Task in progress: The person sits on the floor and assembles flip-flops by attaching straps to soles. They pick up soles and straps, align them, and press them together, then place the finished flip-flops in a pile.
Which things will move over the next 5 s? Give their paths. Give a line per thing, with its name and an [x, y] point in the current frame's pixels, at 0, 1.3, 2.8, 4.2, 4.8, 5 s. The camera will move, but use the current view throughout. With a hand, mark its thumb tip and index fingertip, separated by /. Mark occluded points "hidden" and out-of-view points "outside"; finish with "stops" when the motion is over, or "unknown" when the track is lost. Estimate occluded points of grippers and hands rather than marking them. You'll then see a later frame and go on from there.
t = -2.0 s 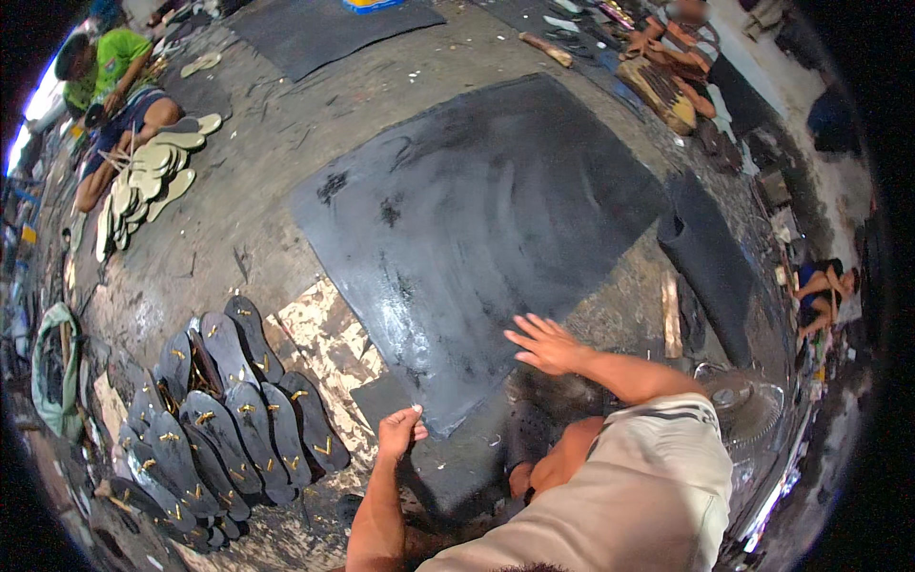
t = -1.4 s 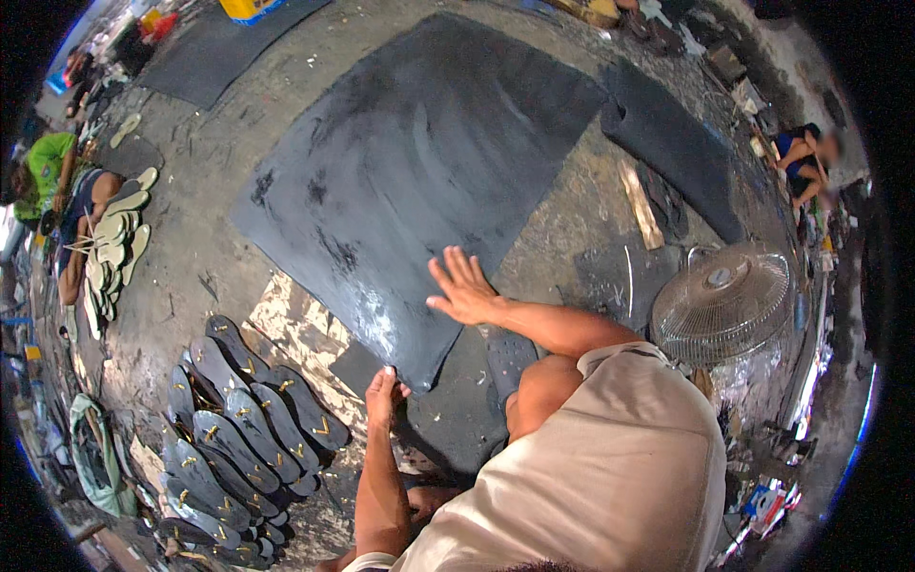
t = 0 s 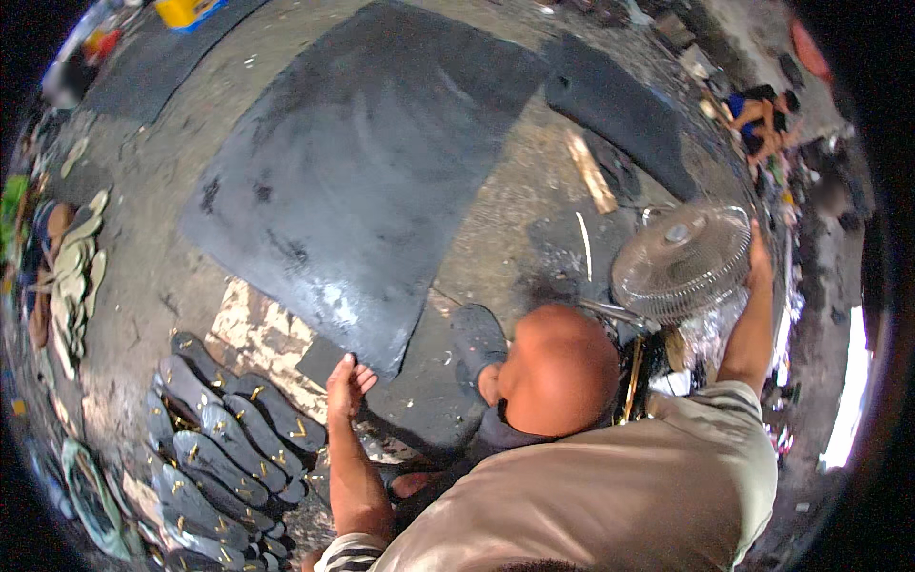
large dark rubber sheet: [365, 179] [358, 197] [364, 178] [357, 201] [362, 191] [361, 184]
metal electric fan: [682, 262] [685, 258] [685, 276] [683, 241] [676, 243] [676, 243]
right hand: [756, 218]/[744, 235] [762, 233]/[760, 236] [766, 259]/[764, 255] [754, 196]/[760, 194] [543, 171]/[540, 174] [469, 171]/[479, 189]

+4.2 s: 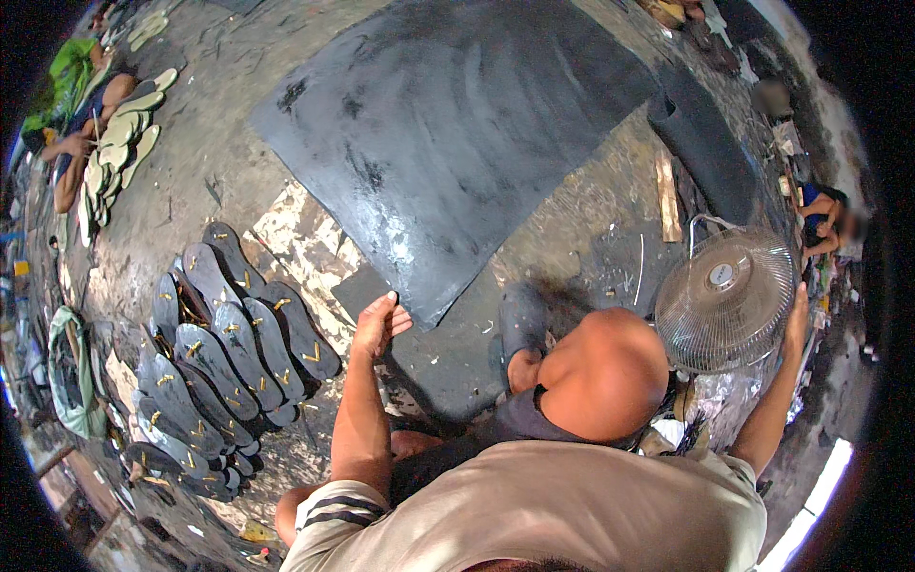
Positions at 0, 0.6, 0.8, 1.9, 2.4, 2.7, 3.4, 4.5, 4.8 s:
large dark rubber sheet: [443, 143] [451, 136] [451, 129] [444, 136] [440, 133] [442, 131] [444, 139] [450, 131] [457, 126]
right hand: [803, 284]/[807, 285] [636, 180]/[630, 182] [564, 154]/[565, 174] [507, 188]/[509, 202] [502, 188]/[511, 210] [500, 185]/[507, 195] [492, 202]/[501, 213] [496, 201]/[501, 194] [536, 183]/[557, 173]

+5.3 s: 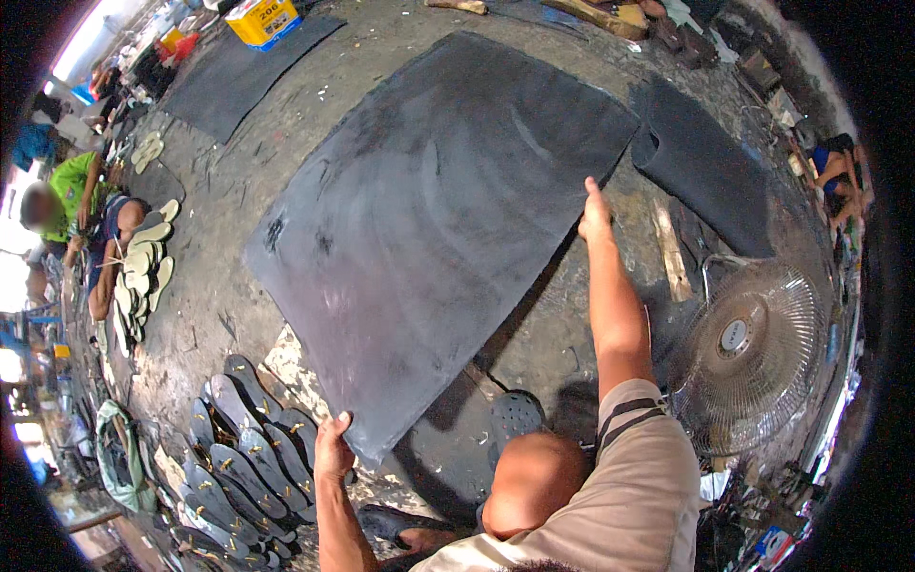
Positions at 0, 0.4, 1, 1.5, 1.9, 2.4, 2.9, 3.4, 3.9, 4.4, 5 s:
large dark rubber sheet: [436, 229] [456, 217] [475, 204] [509, 202] [516, 198] [509, 197] [503, 216] [498, 206] [517, 212] [435, 256] [432, 257]
left hand: [352, 413]/[361, 399] [373, 418]/[371, 427] [363, 427]/[365, 428] [320, 364]/[313, 352] [288, 249]/[271, 246] [350, 284]/[329, 286] [414, 273]/[396, 278] [477, 325]/[505, 338] [432, 281]/[425, 274] [293, 367]/[323, 362] [376, 432]/[367, 428]
right hand: [603, 176]/[593, 181] [611, 135]/[619, 141] [605, 170]/[611, 162] [631, 232]/[635, 226] [611, 276]/[642, 271] [680, 280]/[679, 289] [516, 338]/[532, 327] [514, 344]/[521, 331] [747, 222]/[718, 217] [683, 209]/[653, 220] [635, 258]/[636, 260]

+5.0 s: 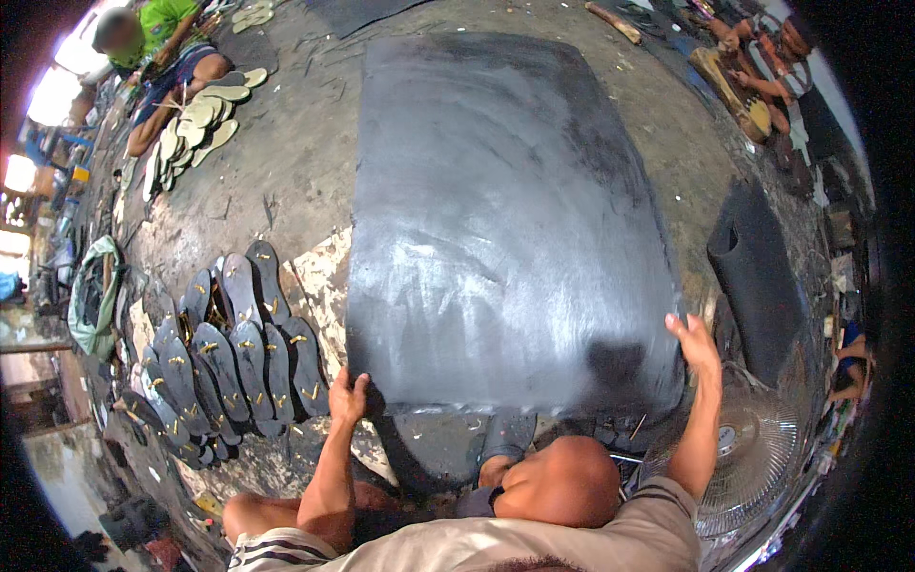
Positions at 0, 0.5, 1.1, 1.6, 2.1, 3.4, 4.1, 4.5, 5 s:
large dark rubber sheet: [500, 236] [511, 247] [493, 256] [496, 235] [485, 203] stops
metal electric fan: [732, 458] [732, 458] [732, 458] [732, 458] [732, 458] [717, 480] [732, 462] [750, 492] hidden
left hand: [366, 375]/[357, 367] [331, 225]/[320, 220] [419, 352]/[423, 354] [356, 296]/[334, 280] [426, 368]/[423, 336] [392, 319]/[373, 291] [391, 325]/[371, 300] [386, 348]/[385, 355] [224, 343]/[213, 325]
right hand: [670, 323]/[667, 325] [604, 386]/[603, 389] [528, 359]/[522, 364] [510, 341]/[508, 348] [488, 292]/[492, 275] [781, 511]/[770, 514] [804, 463]/[792, 458] [766, 330]/[781, 311] [590, 258]/[593, 231]

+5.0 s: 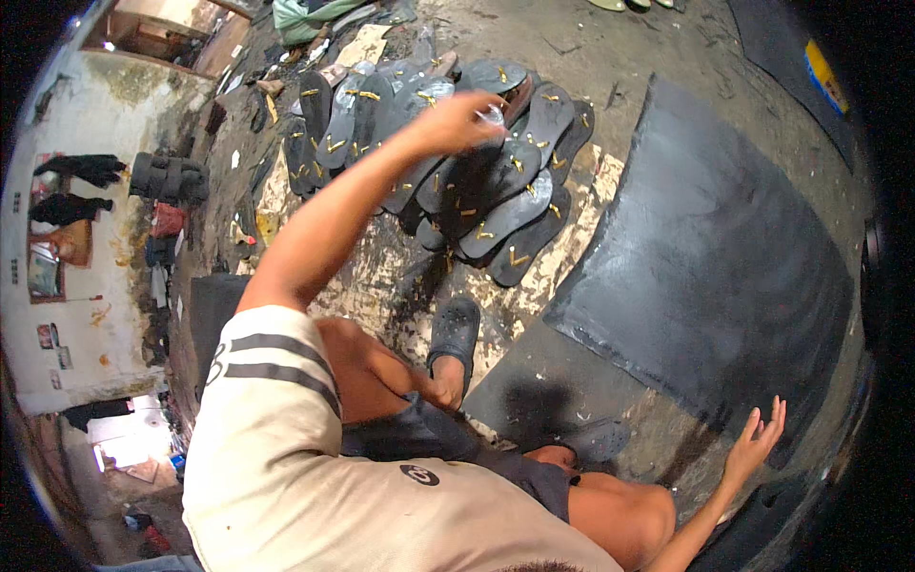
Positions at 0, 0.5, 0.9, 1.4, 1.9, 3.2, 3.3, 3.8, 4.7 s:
flip-flop with gold strap: [412, 136] [409, 126] [634, 70] [729, 185] [727, 277] [622, 326] [620, 330] [623, 329] [616, 326]
left hand: [505, 142]/[502, 117] [385, 154]/[385, 152] [594, 138]/[587, 112] [715, 227]/[698, 228] [588, 262]/[575, 255] [579, 303]/[573, 291] [575, 304]/[569, 293] [588, 317]/[616, 289] [514, 249]/[501, 220]
right hand: [762, 413]/[776, 401] [799, 325]/[795, 318] [628, 119]/[631, 131] [751, 247]/[738, 221] [755, 318]/[758, 305] [664, 351]/[675, 341] [661, 353]/[671, 343] [667, 338]/[690, 326] [676, 315]/[700, 301]

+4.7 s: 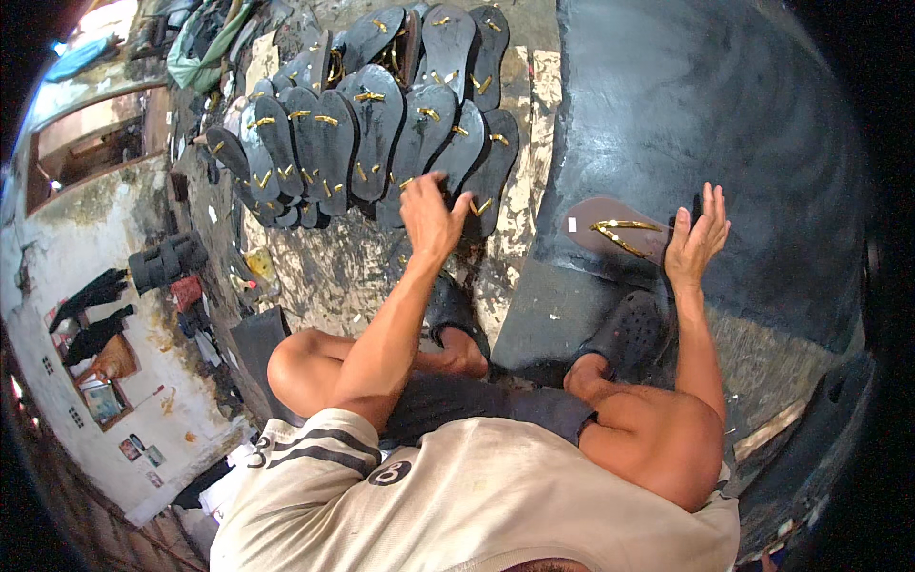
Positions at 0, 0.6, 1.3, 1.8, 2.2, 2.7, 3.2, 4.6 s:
flip-flop with gold strap: [457, 150] [441, 155] [645, 170] [634, 187] stops
flip-flop with gold strap: [492, 169] [492, 169] [492, 169] [492, 169] [492, 169] [496, 143] [617, 218] [651, 143]
left hand: [471, 196]/[445, 173] [418, 186]/[409, 168] [577, 127]/[572, 115] [583, 168]/[566, 155] [583, 174]/[580, 152] [509, 158]/[481, 137] [585, 192]/[583, 159] [583, 130]/[570, 121]
right hand: [682, 212]/[707, 187] [679, 190]/[689, 167] [718, 197]/[710, 175] [684, 210]/[690, 186] [685, 209]/[702, 188] [703, 204]/[710, 187] [634, 168]/[625, 153] [690, 160]/[705, 144]

